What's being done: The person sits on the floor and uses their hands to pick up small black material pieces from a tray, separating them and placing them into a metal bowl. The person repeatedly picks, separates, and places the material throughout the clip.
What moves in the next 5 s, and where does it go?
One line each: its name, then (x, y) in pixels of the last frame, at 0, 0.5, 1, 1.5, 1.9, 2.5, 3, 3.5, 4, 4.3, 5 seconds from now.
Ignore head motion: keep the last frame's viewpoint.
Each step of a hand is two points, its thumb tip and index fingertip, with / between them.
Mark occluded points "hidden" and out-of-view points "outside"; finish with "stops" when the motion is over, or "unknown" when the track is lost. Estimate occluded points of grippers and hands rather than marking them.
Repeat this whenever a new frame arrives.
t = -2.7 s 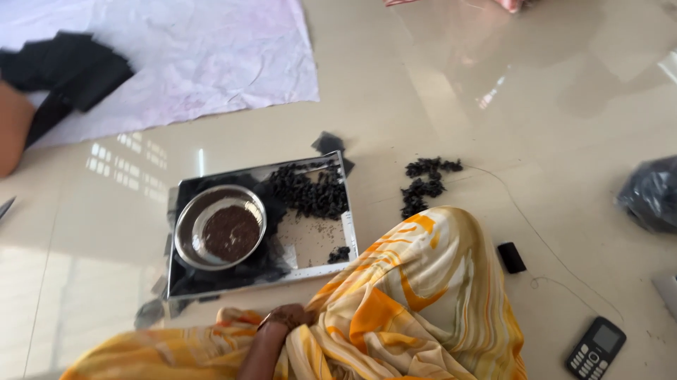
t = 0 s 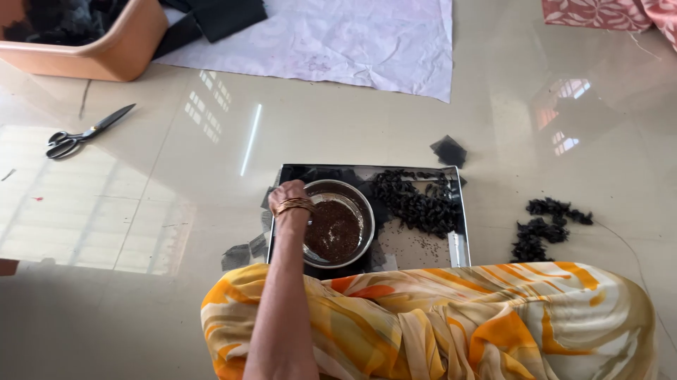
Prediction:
steel bowl of brown seeds: (331, 224) (322, 190) (302, 193) stops
threaded garland of black fabric bundles: (543, 227) (543, 227) (543, 227) (543, 227) (528, 219) (522, 212) (536, 187) (400, 227) (323, 239) (313, 252) (336, 251)
left hand: (297, 201)/(290, 198) (285, 190)/(280, 190) (310, 179)/(306, 183) (484, 242)/(474, 230) (517, 252)/(503, 219) (501, 225)/(494, 218) (485, 191)/(476, 181) (370, 219)/(359, 211) (332, 209)/(338, 197) (344, 221)/(352, 217) (371, 226)/(366, 228)

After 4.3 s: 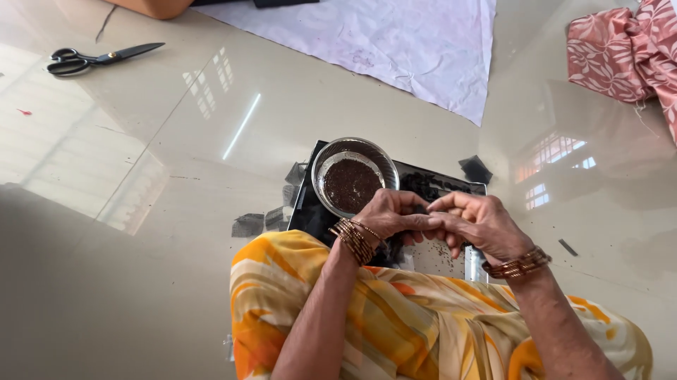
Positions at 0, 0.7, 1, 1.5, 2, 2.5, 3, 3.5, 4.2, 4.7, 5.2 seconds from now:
threaded garland of black fabric bundles: (396, 243) (410, 246) (420, 247) (438, 252) (431, 248) (435, 251) (438, 248) (433, 245) (442, 252) (443, 253) (439, 249)
small black fabric bundle: hidden hidden hidden hidden hidden hidden hidden hidden (466, 236) (460, 243) (451, 238)
left hand: (434, 218)/(433, 217) (437, 232)/(428, 232) (446, 233)/(440, 231) (458, 239)/(454, 236) (454, 222)/(456, 226) (447, 245)/(444, 244) (450, 246)/(447, 243) (447, 239)/(438, 237) (449, 237)/(445, 240) (455, 247)/(450, 247) (449, 238)/(440, 238)
right hand: (436, 218)/(433, 216) (459, 230)/(452, 237) (474, 230)/(465, 236) (482, 226)/(473, 232) (485, 240)/(477, 245) (490, 272)/(485, 279) (482, 218)/(479, 222) (455, 216)/(455, 213) (477, 234)/(474, 228) (467, 242)/(468, 238) (456, 247)/(464, 230)

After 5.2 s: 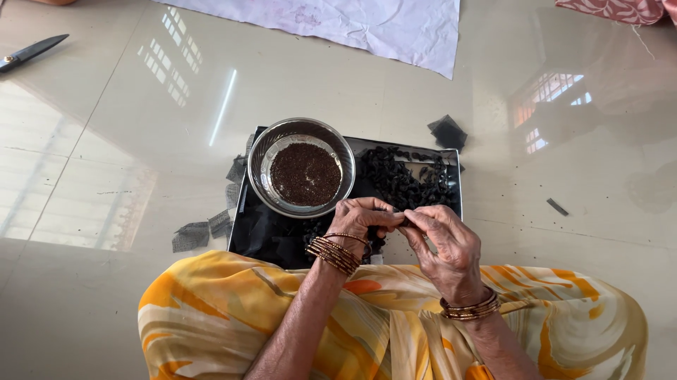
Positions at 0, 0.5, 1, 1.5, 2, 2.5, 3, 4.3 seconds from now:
threaded garland of black fabric bundles: (372, 241) (347, 238) (348, 237) (358, 243) (362, 247) (362, 235) (367, 245) (369, 242)
small black fabric bundle: (400, 217) (405, 225) (408, 224) (400, 226) (398, 224) (389, 206) (400, 224) hidden
left hand: (401, 216)/(392, 217) (405, 215)/(397, 216) (409, 217)/(403, 220) (400, 217)/(393, 219) (399, 215)/(391, 217) (391, 202)/(384, 205) (400, 214)/(393, 218) (401, 208)/(397, 212)
right hand: (404, 230)/(407, 210) (415, 222)/(412, 222) (420, 218)/(413, 223) (426, 229)/(416, 230) (403, 240)/(397, 240) (422, 221)/(413, 225) (431, 217)/(421, 220) (423, 229)/(409, 220)

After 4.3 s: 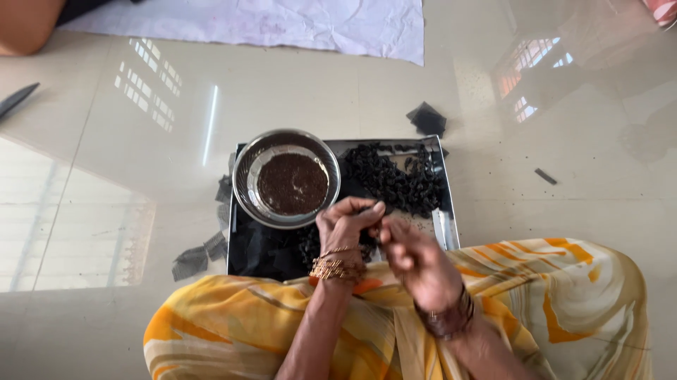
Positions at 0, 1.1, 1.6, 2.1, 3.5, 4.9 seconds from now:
threaded garland of black fabric bundles: (354, 245) (348, 242) (334, 242) (357, 252) (360, 247) (351, 244)
left hand: (381, 208)/(377, 212) (387, 224)/(385, 224) (390, 224)/(388, 221) (389, 232)/(380, 222) (384, 218)/(386, 214) (380, 218)/(377, 214)
right hand: (406, 224)/(392, 217) (445, 223)/(433, 223) (405, 237)/(383, 211) (425, 238)/(388, 212) (412, 243)/(394, 222) (439, 181)/(424, 188)

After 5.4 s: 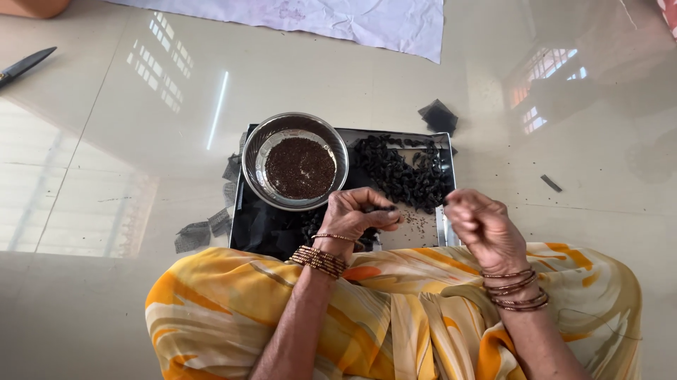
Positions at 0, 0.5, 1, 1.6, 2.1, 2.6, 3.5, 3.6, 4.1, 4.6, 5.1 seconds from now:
threaded garland of black fabric bundles: (365, 236) (371, 235) (374, 244) (377, 228) (382, 246) (375, 248) (362, 237) (372, 236) (369, 234) (354, 227) (364, 226)
small black fabric bundle: hidden hidden hidden hidden hidden hidden hidden hidden (424, 184) (409, 207) (414, 210)
left hand: (393, 212)/(388, 209) (400, 212)/(398, 207) (407, 225)/(407, 218) (394, 197)/(392, 197) (406, 220)/(400, 218) (398, 217)/(396, 218) (419, 214)/(411, 217) (414, 213)/(407, 216) (406, 204)/(400, 203) stops
right hand: (456, 200)/(442, 202) (432, 224)/(404, 198) (433, 227)/(410, 210) (443, 216)/(438, 197) (487, 203)/(477, 208) (568, 182)/(542, 195) (427, 172)/(431, 167) (430, 172)/(433, 168) (436, 182)/(431, 180) (421, 203)/(414, 203) (414, 214)/(417, 206)

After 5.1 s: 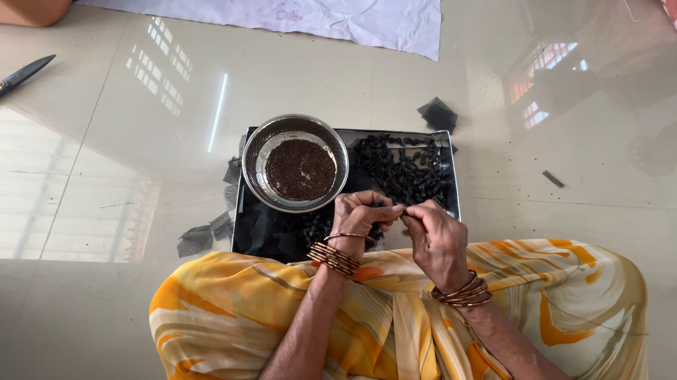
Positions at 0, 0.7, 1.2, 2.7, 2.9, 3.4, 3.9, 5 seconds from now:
threaded garland of black fabric bundles: (354, 230) (360, 231) (348, 227) (356, 230) (356, 232) (344, 232) (368, 240) (372, 245)
small black fabric bundle: (403, 212) (397, 215) (399, 219) (391, 213) (397, 223) (402, 227) (408, 231) hidden
left hand: (400, 206)/(392, 210) (396, 207)/(388, 210) (400, 208)/(395, 211) (390, 206)/(384, 209) (395, 211)/(389, 216) (404, 221)/(403, 218) (409, 225)/(406, 225) (407, 231)/(407, 227)
right hand: (403, 216)/(406, 208) (399, 221)/(403, 205) (413, 218)/(408, 218) (431, 225)/(420, 229) (437, 211)/(428, 215) (411, 228)/(403, 229) (432, 221)/(427, 225) (439, 231)/(402, 213)

